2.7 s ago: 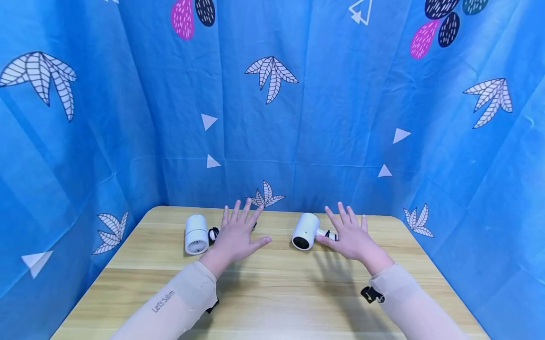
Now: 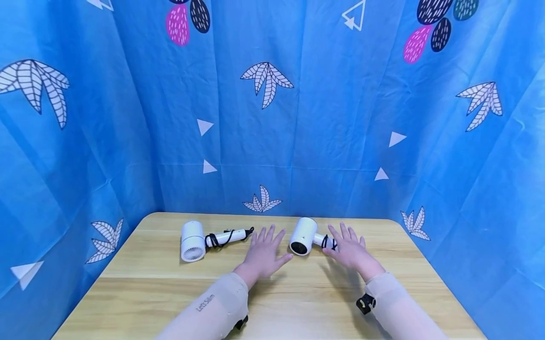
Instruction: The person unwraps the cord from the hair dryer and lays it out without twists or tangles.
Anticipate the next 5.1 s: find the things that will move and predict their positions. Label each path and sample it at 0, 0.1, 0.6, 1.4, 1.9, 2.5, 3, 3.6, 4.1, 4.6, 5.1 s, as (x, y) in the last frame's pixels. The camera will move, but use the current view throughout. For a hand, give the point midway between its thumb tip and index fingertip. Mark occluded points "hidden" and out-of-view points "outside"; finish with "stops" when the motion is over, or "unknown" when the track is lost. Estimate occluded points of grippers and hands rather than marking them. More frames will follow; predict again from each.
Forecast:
left hand: (284, 243) (286, 243) (292, 245) (299, 243) (299, 240) (300, 238) stops
right hand: (323, 238) (323, 238) (324, 240) (323, 243) (323, 243) (324, 243) (325, 249) (329, 253) stops

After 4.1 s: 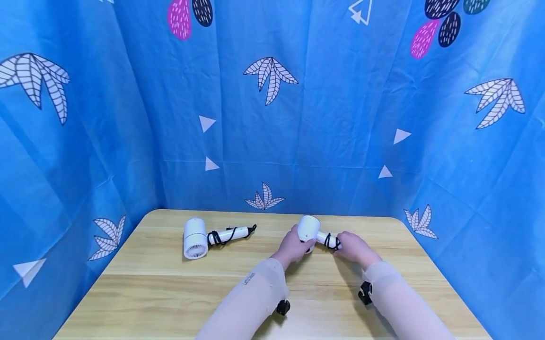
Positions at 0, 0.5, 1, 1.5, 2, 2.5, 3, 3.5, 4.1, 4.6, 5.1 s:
white hair dryer with black cord: (311, 231) (310, 231) (308, 231) (304, 230) (301, 228) (296, 227) (288, 226) (283, 225) (278, 227) (273, 230) (270, 232)
left hand: (305, 233) (306, 234) (302, 234) (298, 233) (294, 231) (288, 231) (281, 229) (275, 228) (269, 230) (263, 233) (260, 234)
right hand: (334, 252) (334, 252) (332, 250) (330, 249) (327, 247) (323, 245) (317, 243) (312, 241) (307, 242) (303, 244) (300, 245)

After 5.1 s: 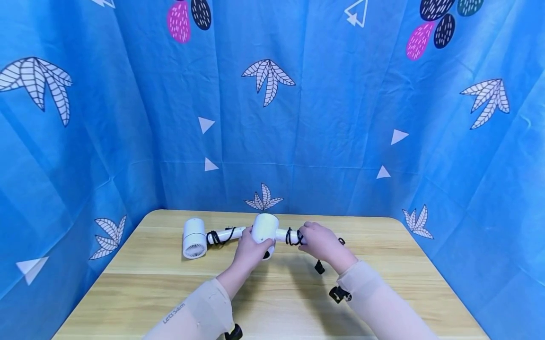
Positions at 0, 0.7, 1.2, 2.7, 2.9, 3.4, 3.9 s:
white hair dryer with black cord: (267, 231) (265, 233) (264, 235) (258, 235) stops
left hand: (258, 234) (257, 236) (254, 237) (247, 237) stops

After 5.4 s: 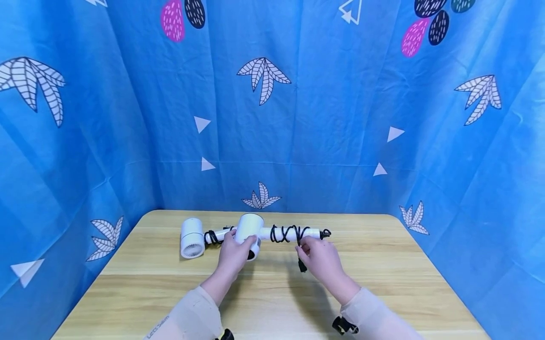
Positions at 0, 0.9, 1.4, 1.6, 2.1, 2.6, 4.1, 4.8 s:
right hand: (296, 249) (296, 240) (300, 234) (301, 232) (297, 232) (301, 225) (304, 219) (308, 230)

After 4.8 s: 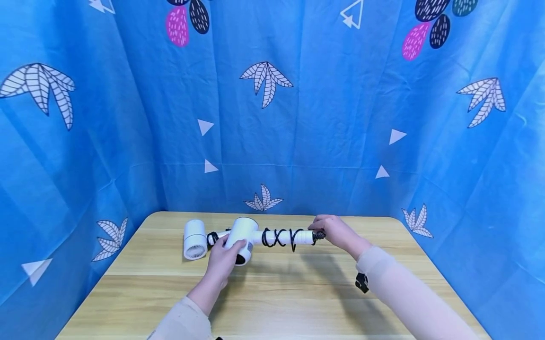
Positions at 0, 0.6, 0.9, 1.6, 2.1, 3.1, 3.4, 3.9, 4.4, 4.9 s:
right hand: (309, 232) (310, 242) (310, 248) (311, 259) (310, 262) (313, 253) (312, 246) (313, 233) (314, 223) (316, 214)

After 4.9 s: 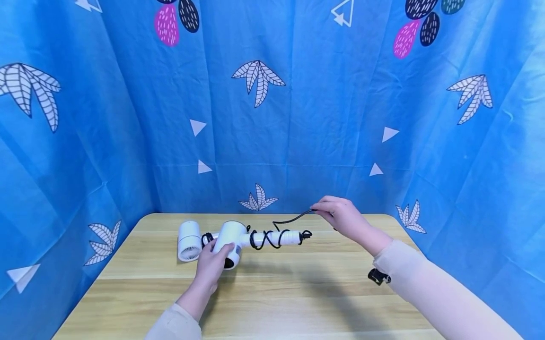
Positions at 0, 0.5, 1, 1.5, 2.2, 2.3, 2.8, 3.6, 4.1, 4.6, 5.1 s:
right hand: (310, 212) (311, 207) (311, 206) (313, 211) (315, 220) (316, 221) (317, 230) (318, 237) (319, 243) (319, 249) (319, 250)

